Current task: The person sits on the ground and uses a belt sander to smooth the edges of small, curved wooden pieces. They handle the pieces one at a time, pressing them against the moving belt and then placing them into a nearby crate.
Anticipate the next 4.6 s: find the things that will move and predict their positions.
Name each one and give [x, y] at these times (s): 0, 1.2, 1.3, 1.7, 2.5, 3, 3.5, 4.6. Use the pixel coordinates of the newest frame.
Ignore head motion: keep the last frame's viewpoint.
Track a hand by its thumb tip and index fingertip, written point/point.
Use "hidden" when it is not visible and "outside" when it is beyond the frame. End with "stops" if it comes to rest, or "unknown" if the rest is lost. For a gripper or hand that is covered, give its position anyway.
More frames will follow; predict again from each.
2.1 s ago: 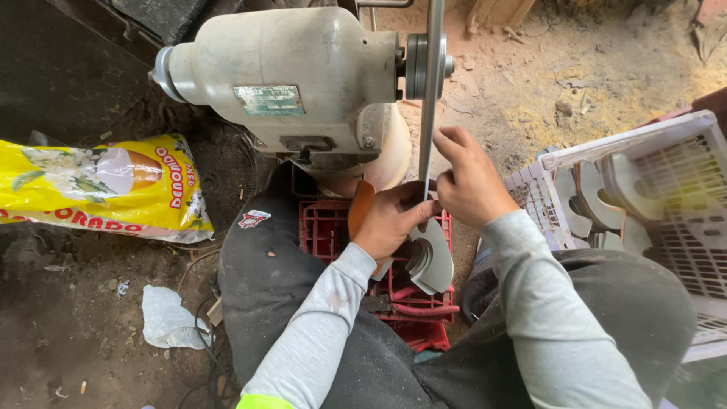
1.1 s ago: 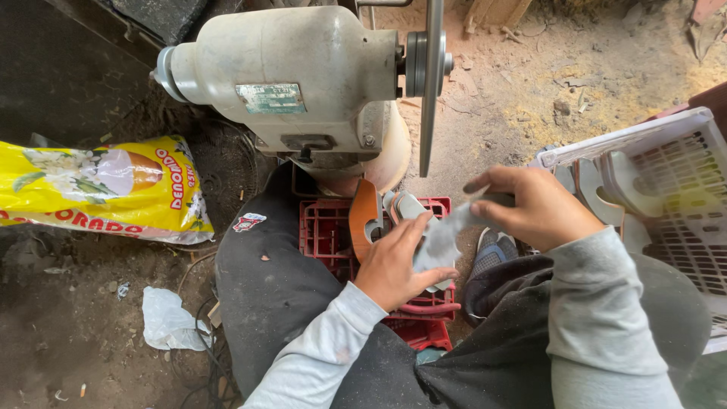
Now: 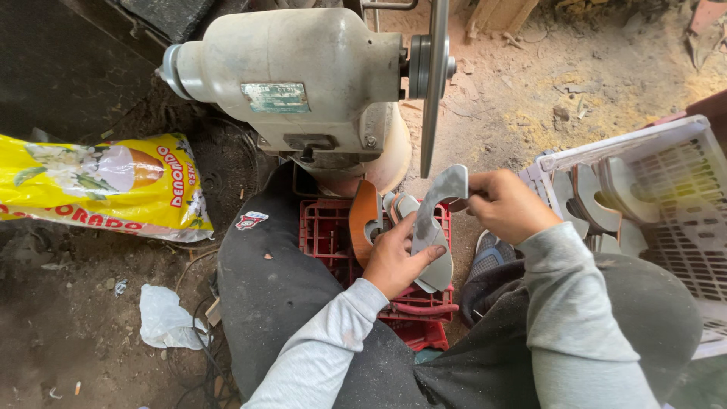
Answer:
curved light grey piece: [435, 204] [427, 185] [424, 193] [420, 209] [417, 201] [434, 215] [460, 192] [421, 198]
left hand: [442, 249]/[423, 210] [439, 229]/[441, 217] [434, 217]/[441, 208] [429, 237]/[437, 231] [428, 228]/[435, 222] [417, 252]/[405, 207] [454, 243]/[428, 201] [434, 244]/[438, 218]
right hand: [473, 201]/[451, 198] [450, 179]/[437, 169] [445, 173]/[428, 156] [441, 189]/[429, 176] [446, 183]/[426, 168] [475, 191]/[450, 181] [477, 200]/[485, 195] [450, 194]/[429, 156]

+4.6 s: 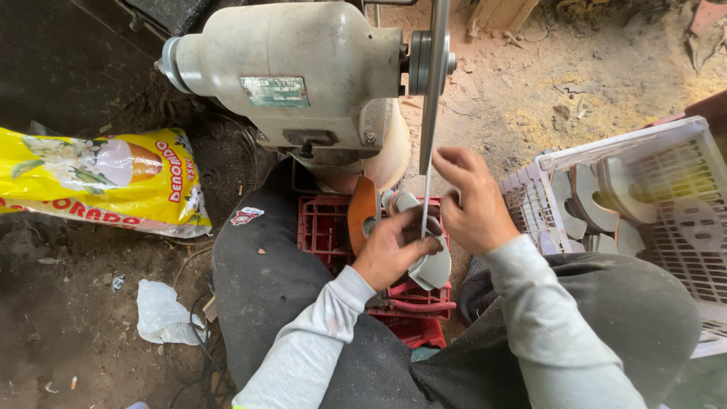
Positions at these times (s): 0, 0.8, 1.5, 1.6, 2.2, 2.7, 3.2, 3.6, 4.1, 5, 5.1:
curved light grey piece: [427, 195] [450, 238] [443, 246] stops
curved orange-brown piece: [359, 215] [365, 222] [358, 223] [359, 222] [440, 229] [442, 187] [430, 184] [446, 199] [431, 181] stops
left hand: [438, 242]/[442, 217] [385, 220]/[374, 193] [368, 214]/[348, 184] [367, 213]/[344, 187] [399, 237]/[422, 239] [439, 235]/[444, 213] [433, 214]/[437, 208] [429, 239]/[418, 205] [434, 195]/[440, 193] [436, 198]/[441, 188] [435, 191]/[437, 194]
right hand: [455, 193]/[435, 153] [458, 216]/[451, 201] [456, 202]/[455, 192] [450, 203]/[451, 193] [467, 211]/[461, 208] [451, 166]/[452, 148] [445, 158]/[434, 139] [467, 188]/[451, 183] [447, 146]/[432, 131] [453, 155]/[431, 122] [452, 151]/[431, 119]

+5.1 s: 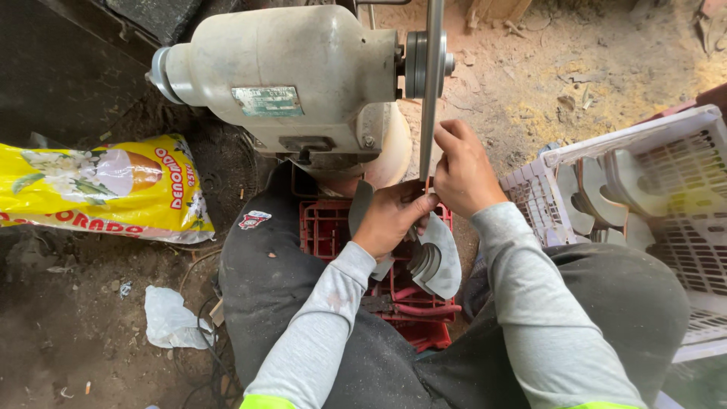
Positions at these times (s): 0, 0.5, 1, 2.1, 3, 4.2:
curved orange-brown piece: [428, 185] [434, 207] [460, 221] [427, 208] [423, 210] [427, 215]
left hand: [434, 198]/[437, 201] [442, 261]/[438, 245] [448, 283]/[427, 210] [447, 265]/[427, 220] [440, 241]/[442, 229] [443, 274]/[404, 221]
right hand: [451, 157]/[429, 125] [455, 224]/[429, 179] [490, 221]/[481, 195] [465, 207]/[437, 194] [450, 197]/[426, 174] [460, 226]/[444, 215]

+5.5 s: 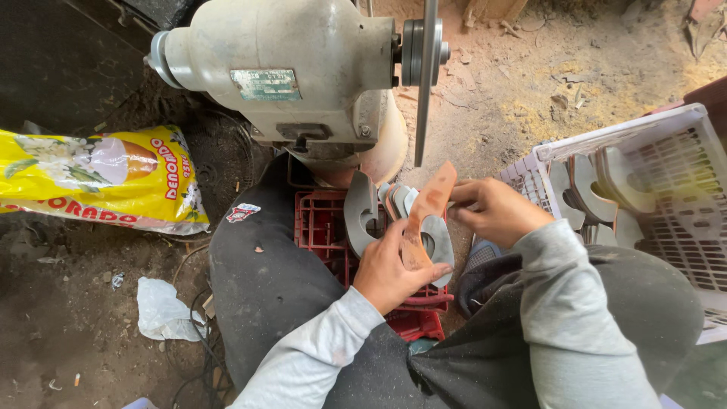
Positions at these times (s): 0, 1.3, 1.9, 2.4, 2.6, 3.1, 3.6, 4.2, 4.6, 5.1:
curved orange-brown piece: [424, 210] [422, 189] [426, 177] [423, 193] [439, 188] [423, 186] [435, 180] [424, 183] [448, 222] [437, 199]
left hand: [448, 268]/[410, 220] [430, 231]/[434, 207] [435, 199]/[437, 183] [429, 251]/[426, 221] [418, 242]/[416, 209] [429, 219]/[433, 200] [435, 241]/[432, 213] [431, 217]/[433, 210] [471, 291]/[444, 258] [439, 245]/[424, 206]
right hand: [453, 214]/[438, 204] [450, 181]/[428, 156] [446, 150]/[429, 122] [449, 201]/[428, 182] [468, 192]/[448, 181] [440, 171]/[421, 145] [453, 180]/[440, 166] [443, 176]/[424, 142] [464, 245]/[445, 195] [468, 170]/[453, 157]

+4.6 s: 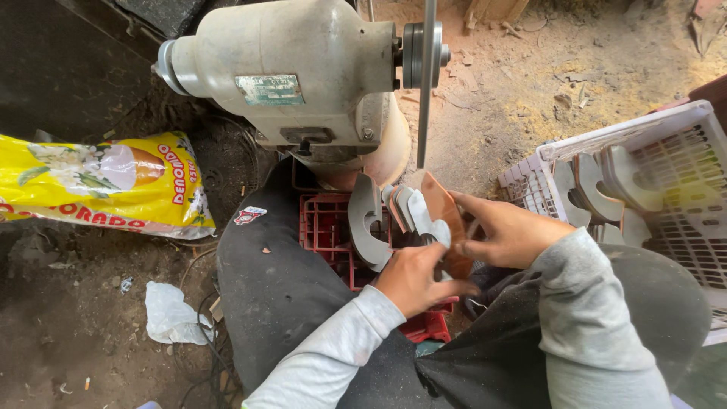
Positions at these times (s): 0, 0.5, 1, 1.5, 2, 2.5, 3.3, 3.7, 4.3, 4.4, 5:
curved orange-brown piece: [450, 223] [439, 200] [424, 184] [428, 191] [425, 191] [431, 182] [435, 201] [446, 209] [441, 164] [432, 159] [425, 187]
left hand: [474, 292]/[446, 259] [441, 246]/[425, 207] [431, 198]/[438, 195] [433, 238]/[422, 213] [433, 211]/[440, 206] [438, 228]/[428, 202] [416, 241]/[399, 200] [423, 232]/[406, 181] [443, 220]/[444, 195] [437, 209]/[440, 192] [431, 244]/[432, 221]
right hand: [466, 245]/[446, 196] [470, 171]/[455, 158] [452, 162]/[427, 134] [469, 188]/[440, 184] [453, 170]/[432, 156] [463, 178]/[443, 168] [498, 181]/[466, 174] [464, 212]/[465, 205] [453, 163]/[440, 148] [445, 159]/[434, 139] [446, 192]/[426, 177]

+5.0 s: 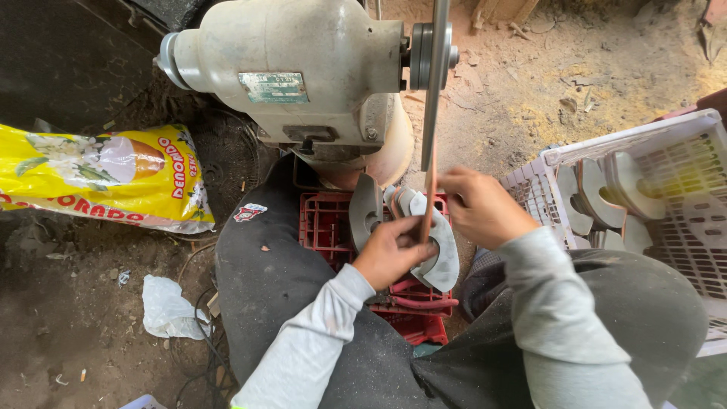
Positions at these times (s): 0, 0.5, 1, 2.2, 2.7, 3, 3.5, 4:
curved orange-brown piece: [432, 190] [436, 176] [435, 185] [450, 207] [451, 207] [434, 184] [451, 219] [443, 238]
left hand: [436, 248]/[438, 225] [444, 202]/[446, 183] [439, 244]/[440, 213] [430, 262]/[425, 227] [448, 265]/[433, 229] [442, 223]/[448, 201] [443, 279]/[432, 249] [370, 215]/[357, 193]
right hand: [453, 196]/[433, 180] [458, 152]/[437, 124] [456, 196]/[435, 168] [461, 211]/[455, 200] [462, 192]/[457, 180] [458, 164]/[442, 132] [460, 217]/[458, 192] [449, 216]/[445, 203]

